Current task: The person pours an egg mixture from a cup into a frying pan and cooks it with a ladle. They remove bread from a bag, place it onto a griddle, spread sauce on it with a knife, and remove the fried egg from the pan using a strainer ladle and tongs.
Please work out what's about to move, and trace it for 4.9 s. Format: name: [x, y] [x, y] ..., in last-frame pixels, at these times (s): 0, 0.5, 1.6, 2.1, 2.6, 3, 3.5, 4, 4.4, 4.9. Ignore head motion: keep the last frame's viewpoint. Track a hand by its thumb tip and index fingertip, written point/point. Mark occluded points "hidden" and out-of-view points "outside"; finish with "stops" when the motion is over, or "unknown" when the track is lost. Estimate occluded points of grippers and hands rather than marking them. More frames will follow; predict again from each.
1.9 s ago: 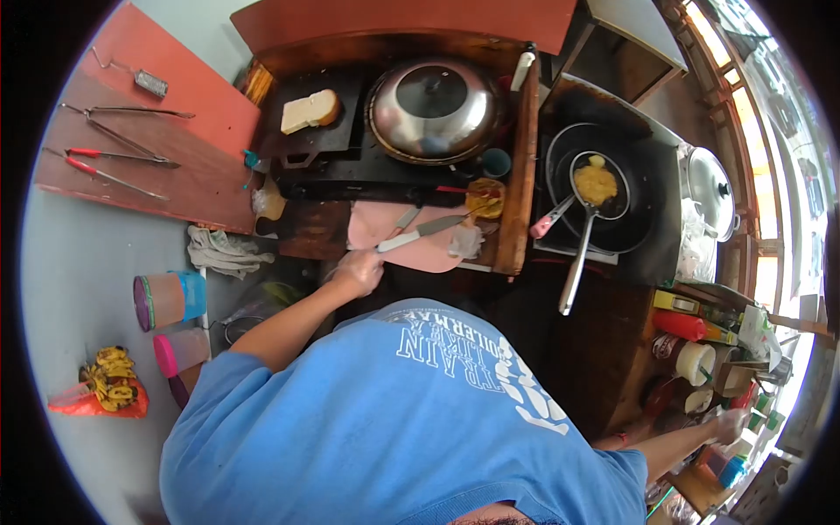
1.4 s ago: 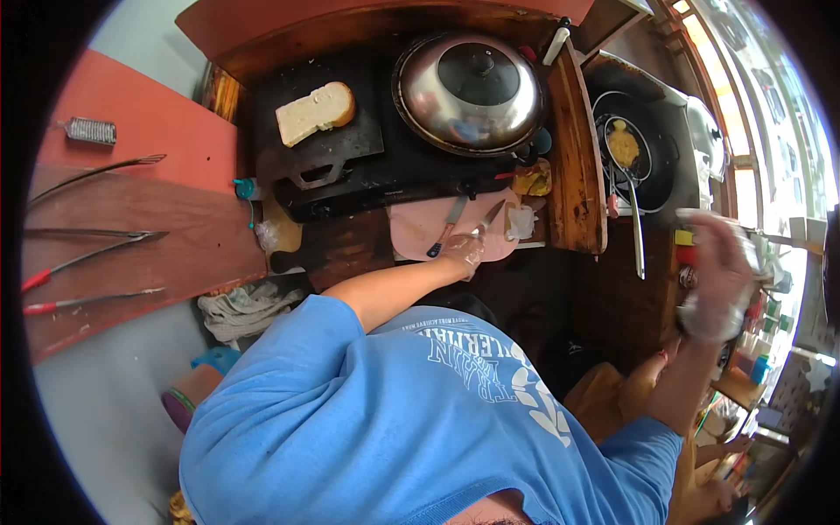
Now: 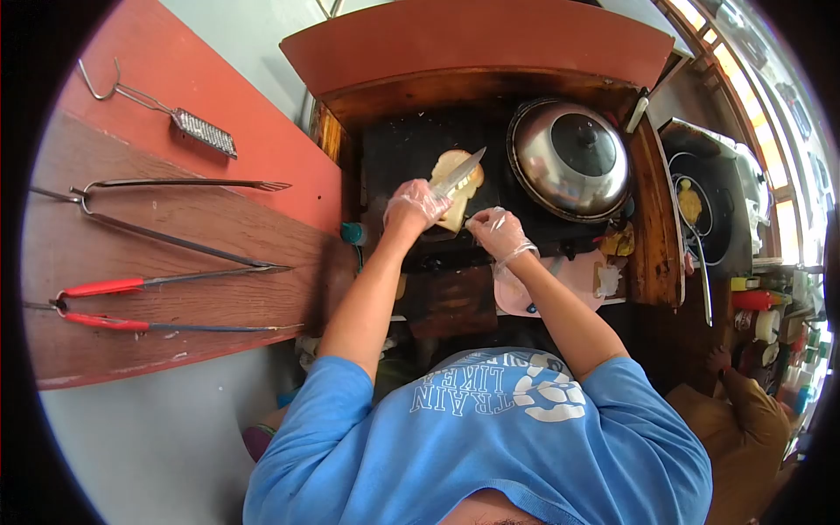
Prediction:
split slice of white bread: [455, 188] [436, 196] [435, 184] [436, 190] stops
white-handled knife: [453, 177] [397, 179] hidden [438, 212] [415, 219] [442, 299] [431, 301] stops
small red spreading spatula: [602, 238] [602, 238] [602, 238] [602, 238] [602, 238] [602, 238] [602, 238] [614, 244] [623, 248] [635, 253]
left hand: [448, 197]/[427, 188] [405, 193]/[392, 199] [436, 209]/[435, 198] [438, 225]/[431, 207] [420, 247]/[410, 228] [441, 314]/[440, 301] [560, 277]/[563, 269] [609, 250]/[602, 247] [638, 254]/[627, 243] [631, 261]/[626, 261]
right hand: [469, 221]/[476, 221] [454, 194]/[463, 195] [456, 190]/[465, 187] [461, 187]/[469, 185] [455, 190]/[445, 165] [439, 199]/[427, 178] [586, 316]/[594, 311] [676, 389]/[670, 389] [676, 386]/[673, 389] [671, 360]/[668, 359]

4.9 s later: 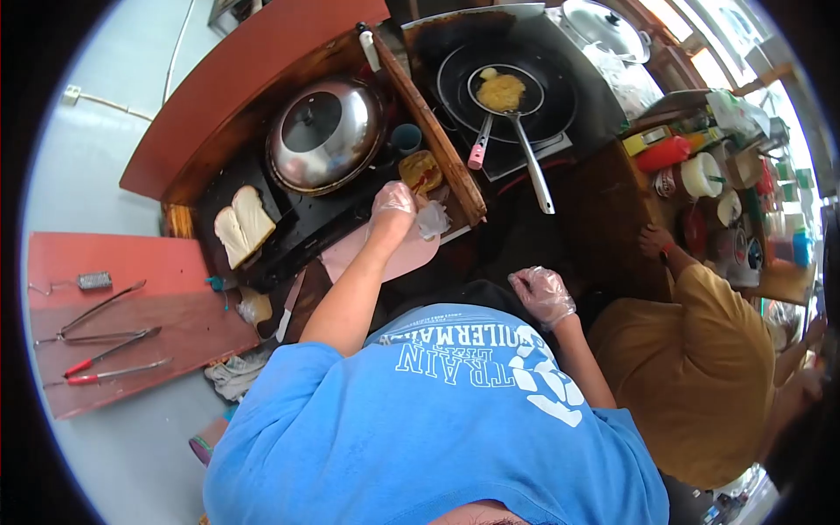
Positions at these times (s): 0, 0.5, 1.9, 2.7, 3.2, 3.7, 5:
small red spreading spatula: [420, 181] [418, 183] [236, 261] [229, 237] [227, 232] [216, 219] [233, 251]
left hand: [410, 192]/[407, 195] [409, 194]/[408, 199] [240, 287]/[246, 279] [218, 249]/[222, 241] [217, 245]/[228, 233] [213, 241]/[219, 230] [224, 271]/[227, 262]
right hand: [515, 277]/[518, 276] [531, 259]/[535, 258] [355, 284]/[365, 281] [260, 232]/[270, 229] [263, 228]/[274, 224] [264, 225]/[274, 221] [272, 227]/[283, 226]

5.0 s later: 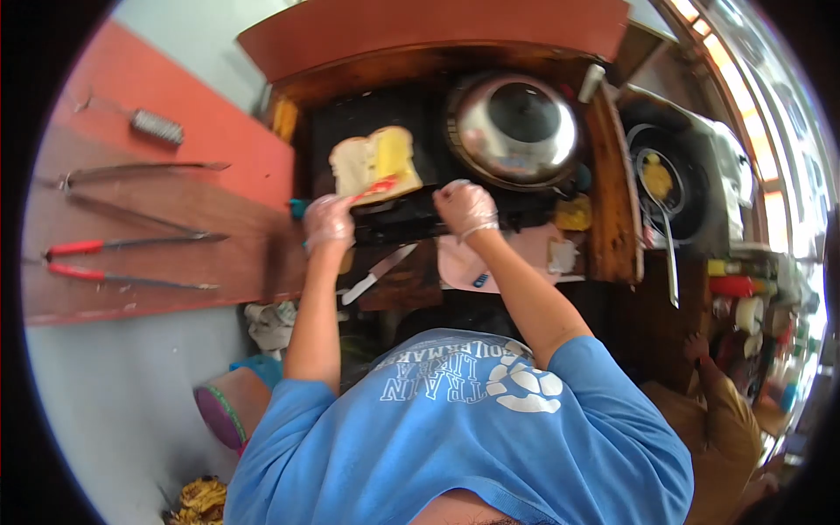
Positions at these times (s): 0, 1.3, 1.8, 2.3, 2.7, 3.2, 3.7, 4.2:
small red spreading spatula: [371, 190] hidden [578, 233] stops
long-handled metal strainer ladle: [664, 213] [677, 208] [700, 222] [703, 210] [701, 198] [708, 190] [714, 183] [727, 181]
pink-handled metal ladle: hidden [681, 212] [687, 186] [688, 210] [697, 218] [707, 220] [720, 220] [732, 222]
golden fried egg: [656, 177] [666, 180] [693, 192] [703, 179] [708, 166] [711, 157] [717, 147] [729, 139]
left hand: [343, 205]/[350, 197] [662, 227]/[659, 226] [677, 185]/[668, 180] [668, 217]/[660, 219] [678, 234]/[670, 238] [689, 239]/[685, 243] [701, 239]/[694, 245] [713, 243]/[708, 250]
right hand: [439, 190]/[447, 195] [689, 269]/[690, 278] [699, 294]/[699, 302] [699, 291]/[699, 297] [698, 291]/[700, 293] [715, 293]/[717, 292] [724, 295]/[723, 294] [737, 303]/[739, 298]

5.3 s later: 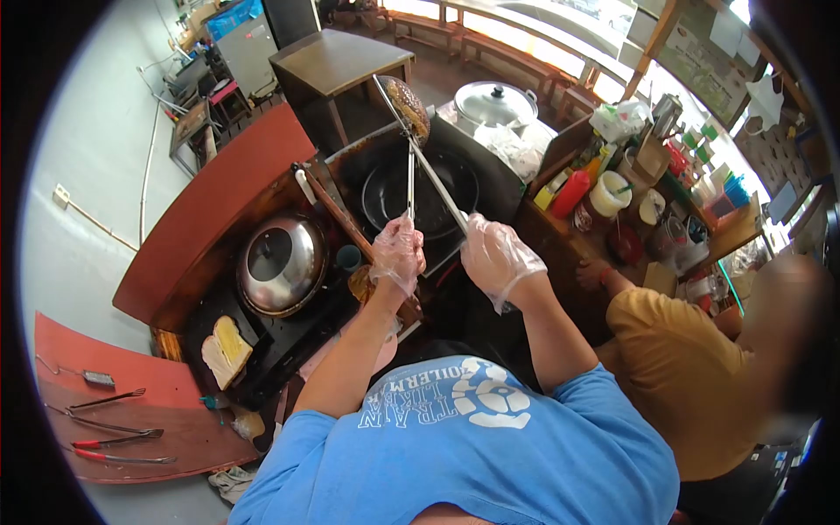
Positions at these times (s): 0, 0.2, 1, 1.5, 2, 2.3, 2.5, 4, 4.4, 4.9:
long-handled metal strainer ladle: [415, 146] [409, 136] [405, 129] [414, 184] [408, 179] [387, 135] [387, 145] [408, 141] [425, 199] [441, 190]
pink-handled metal ladle: [411, 181] [407, 173] [403, 167] [412, 212] [406, 207] [390, 171] [395, 182] [400, 175] [415, 222] [420, 215]
golden fried egg: [408, 110] [400, 97] [396, 92] [406, 153] [399, 150] [370, 95] [372, 106] [400, 104] [415, 168] [432, 156]
left hand: [406, 214]/[413, 218] [405, 211]/[412, 213] [401, 202]/[409, 206] [411, 237]/[416, 243] [403, 234]/[405, 238] [389, 211]/[397, 216] [393, 222]/[401, 225] [398, 210]/[403, 215] [410, 245]/[413, 252] [407, 239]/[409, 243]
right hand: [472, 241]/[474, 231] [468, 248]/[472, 232] [472, 245]/[478, 237] [465, 257]/[473, 249] [459, 252]/[468, 244] [463, 241]/[463, 216] [462, 249]/[460, 225] [463, 251]/[470, 241] [466, 271]/[475, 263] [479, 270]/[488, 261]

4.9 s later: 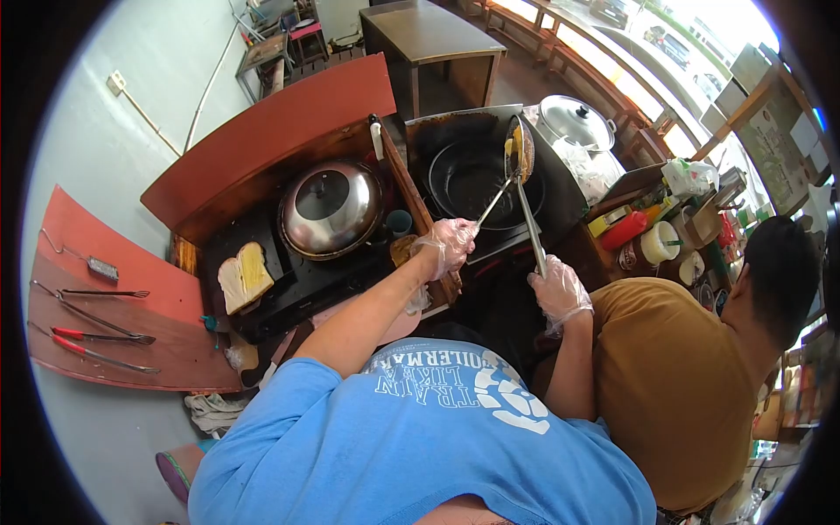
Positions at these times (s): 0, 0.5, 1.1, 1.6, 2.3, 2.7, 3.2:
long-handled metal strainer ladle: [521, 186] [525, 183] [514, 180] [510, 176] [495, 136] [500, 150] [525, 176]
pink-handled metal ladle: [493, 203] [457, 180] [450, 159] [449, 169] [477, 165] [483, 177] [495, 194]
golden fried egg: [522, 151] [516, 159] [503, 157] [497, 155] [493, 101] [502, 117] [535, 149]
left hand: [474, 222]/[474, 227] [432, 203]/[431, 201] [424, 192]/[426, 181] [422, 199]/[425, 192] [461, 201]/[466, 201] [467, 209]/[474, 209] [472, 218]/[477, 226]
right hand: [534, 274]/[543, 268] [532, 259]/[533, 262] [525, 260]/[525, 265] [523, 259]/[524, 263] [524, 243]/[531, 232] [526, 243]/[537, 232] [529, 272]/[535, 266]

